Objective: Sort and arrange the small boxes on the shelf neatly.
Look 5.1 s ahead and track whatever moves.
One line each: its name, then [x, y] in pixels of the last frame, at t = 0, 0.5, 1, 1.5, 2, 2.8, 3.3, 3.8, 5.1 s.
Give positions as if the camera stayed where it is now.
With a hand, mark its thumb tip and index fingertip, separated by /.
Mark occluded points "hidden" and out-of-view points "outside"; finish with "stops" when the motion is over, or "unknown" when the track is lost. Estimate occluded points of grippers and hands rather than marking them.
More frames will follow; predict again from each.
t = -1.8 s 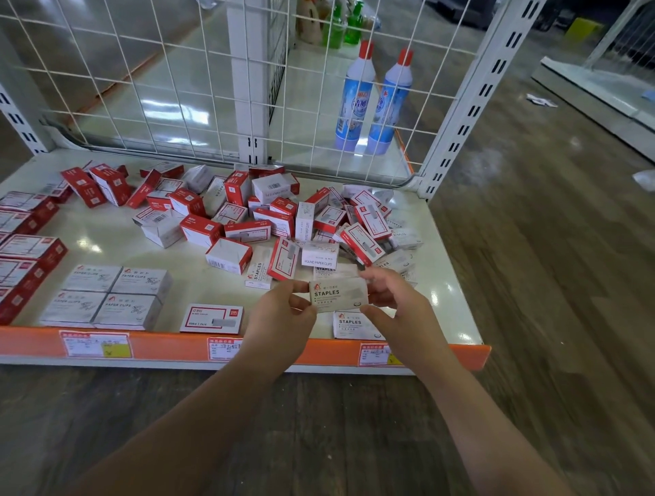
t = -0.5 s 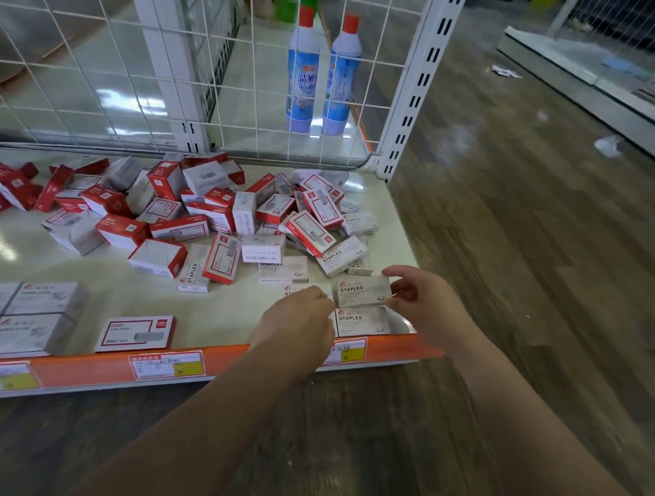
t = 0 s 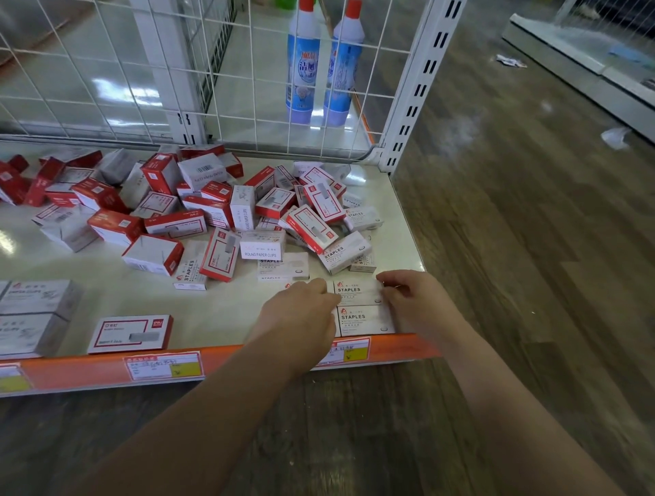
white paper clips box: [262, 245] [262, 245] [262, 245] [261, 246] [263, 246] [276, 254] [273, 289] [271, 317] [266, 284]
left hand: [343, 300]/[351, 277] [346, 308]/[350, 280] [267, 302]/[275, 282] [196, 287]/[205, 268] [203, 290]/[209, 271] [203, 291]/[207, 271] [240, 282]/[248, 289] [245, 299]/[251, 300] [234, 292]/[237, 277]
right hand: [384, 282]/[374, 270] [378, 281]/[374, 270] [342, 275]/[337, 255] [276, 256]/[270, 239] [259, 259]/[268, 233] [277, 263]/[287, 232] [277, 312]/[283, 261] [291, 305]/[277, 276] [266, 299]/[269, 258]

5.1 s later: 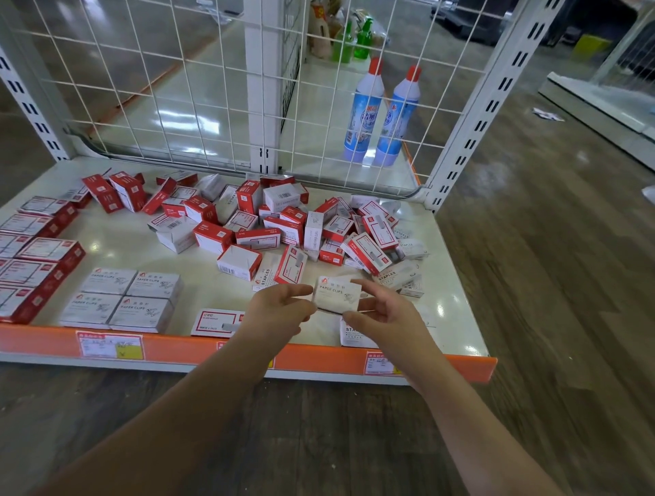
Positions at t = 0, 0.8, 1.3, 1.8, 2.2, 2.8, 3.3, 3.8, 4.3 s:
white paper clips box: [337, 295] [345, 296] [299, 283] [175, 249] [129, 245] [124, 252] [123, 255] stops
left hand: [312, 298]/[315, 286] [323, 307]/[320, 289] [221, 297]/[221, 278] [111, 271]/[126, 261] [104, 275]/[128, 261] [103, 266]/[119, 259] [104, 267]/[119, 257] [103, 264]/[120, 255] [105, 267]/[126, 253]
right hand: [339, 307]/[343, 273] [354, 314]/[352, 277] [302, 299]/[305, 274] [184, 263]/[183, 247] [141, 254]/[149, 243] [139, 250]/[152, 235] [144, 254]/[148, 242] [140, 255]/[146, 242] [166, 265]/[165, 264]

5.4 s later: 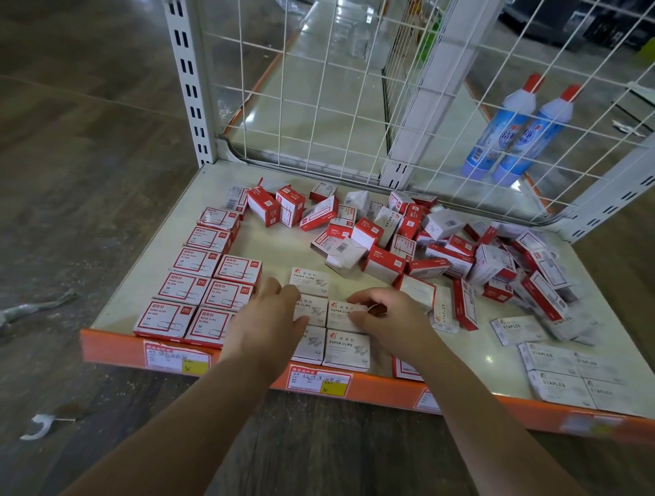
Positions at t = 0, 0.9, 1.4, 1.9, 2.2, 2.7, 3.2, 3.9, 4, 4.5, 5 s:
red and white paper clips box: [418, 292] [418, 292] [406, 287] [412, 293] [410, 294] [417, 307] [399, 324] [388, 326] [388, 327] [388, 302] [393, 303]
left hand: [311, 303]/[304, 281] [312, 293]/[306, 278] [350, 302]/[354, 286] [377, 305]/[369, 296] [376, 306]/[371, 292] [386, 310]/[386, 271] [393, 314]/[401, 281] [367, 305]/[363, 322] [368, 307]/[364, 323] [369, 306]/[371, 301] [369, 311]/[369, 297]
right hand: [350, 307]/[345, 294] [350, 293]/[343, 284] [403, 290]/[393, 289] [418, 291]/[414, 279] [410, 297]/[410, 284] [419, 314]/[421, 295] [409, 318]/[404, 298] [400, 333]/[397, 292] [398, 337]/[396, 302] [393, 312]/[402, 286] [399, 316]/[408, 283]

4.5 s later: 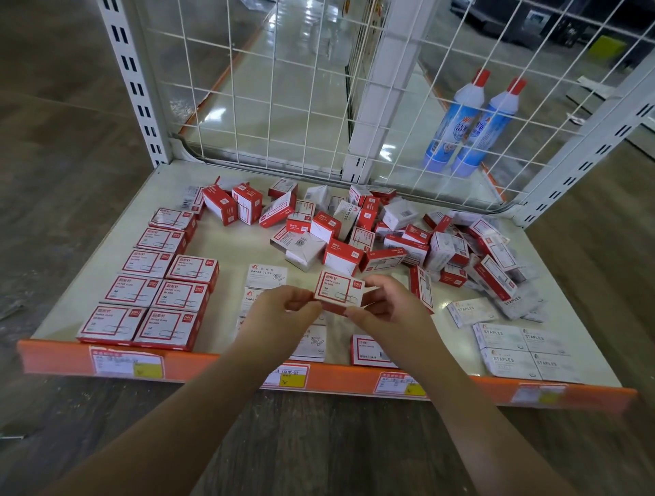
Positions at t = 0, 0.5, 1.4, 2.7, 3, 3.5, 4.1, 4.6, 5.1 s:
red and white paper clips box: [340, 291] [344, 292] [270, 251] [199, 244] stops
left hand: [322, 296]/[326, 292] [323, 301]/[324, 288] [196, 271]/[195, 252] [176, 254]/[190, 238] [180, 250]/[184, 222] [196, 249]/[197, 229] [286, 278]/[291, 261] [320, 307]/[324, 292] [282, 280]/[284, 248]
right hand: [345, 300]/[353, 275] [351, 304]/[358, 271] [281, 269]/[290, 236] [210, 242]/[218, 227] [213, 244]/[215, 229] [249, 243]/[237, 226] [343, 271]/[327, 260] [379, 296]/[364, 284] [345, 271]/[330, 253]

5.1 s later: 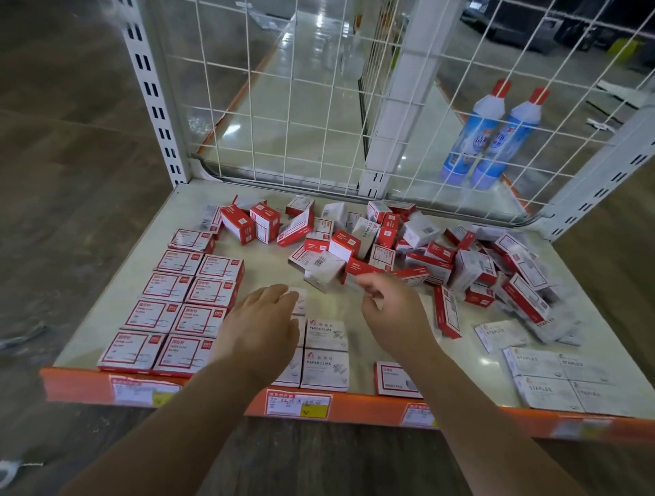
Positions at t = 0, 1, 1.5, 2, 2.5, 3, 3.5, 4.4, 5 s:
red and white paper clips box: [362, 272] [368, 276] [345, 314] [342, 320] [352, 312] [339, 321] [342, 317] [279, 265] [257, 241]
left hand: [302, 304]/[304, 271] [310, 300]/[314, 275] [337, 315]/[332, 294] [330, 336]/[331, 297] [339, 317]/[345, 301] [318, 313]/[321, 304] [322, 316]/[323, 306] [209, 288]/[217, 257] [201, 250]/[207, 227]
right hand: [367, 294]/[351, 274] [371, 279]/[366, 266] [339, 319]/[340, 299] [352, 335]/[346, 292] [346, 325]/[361, 295] [347, 332]/[350, 301] [353, 329]/[350, 293] [280, 277]/[287, 246] [260, 247]/[268, 221]

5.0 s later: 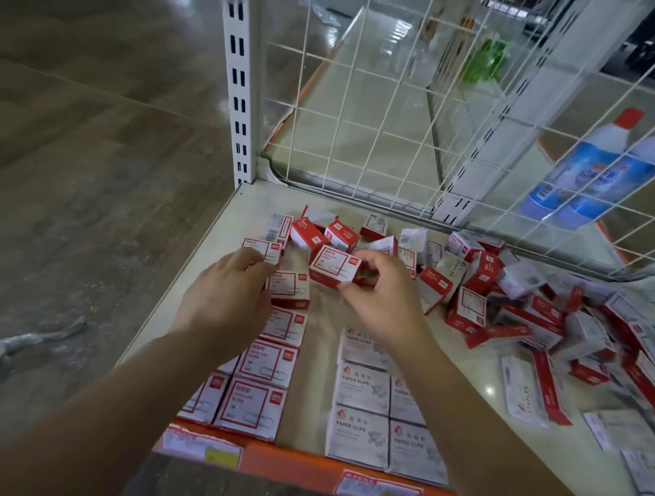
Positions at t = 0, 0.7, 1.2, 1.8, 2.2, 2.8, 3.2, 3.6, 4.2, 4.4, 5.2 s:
red and white paper clips box: [335, 267] [312, 254] [316, 258] [310, 267] [306, 267] [303, 268] [302, 268] stops
left hand: [275, 273]/[282, 244] [252, 275]/[240, 250] [248, 276]/[246, 258] [249, 277]/[246, 251] [262, 275]/[238, 250] [262, 273]/[245, 244] [259, 274]/[247, 243] [256, 276]/[247, 245] [258, 275]/[245, 244] [259, 274]/[247, 243] [255, 286]/[247, 259]
right hand: [339, 275]/[348, 245] [316, 266]/[324, 231] [323, 269]/[331, 232] [315, 277]/[316, 249] [309, 276]/[314, 250] [313, 274]/[310, 251] [311, 272]/[311, 250] [310, 271]/[310, 248] [307, 271]/[307, 251] [305, 278]/[304, 255] [311, 283]/[302, 274]

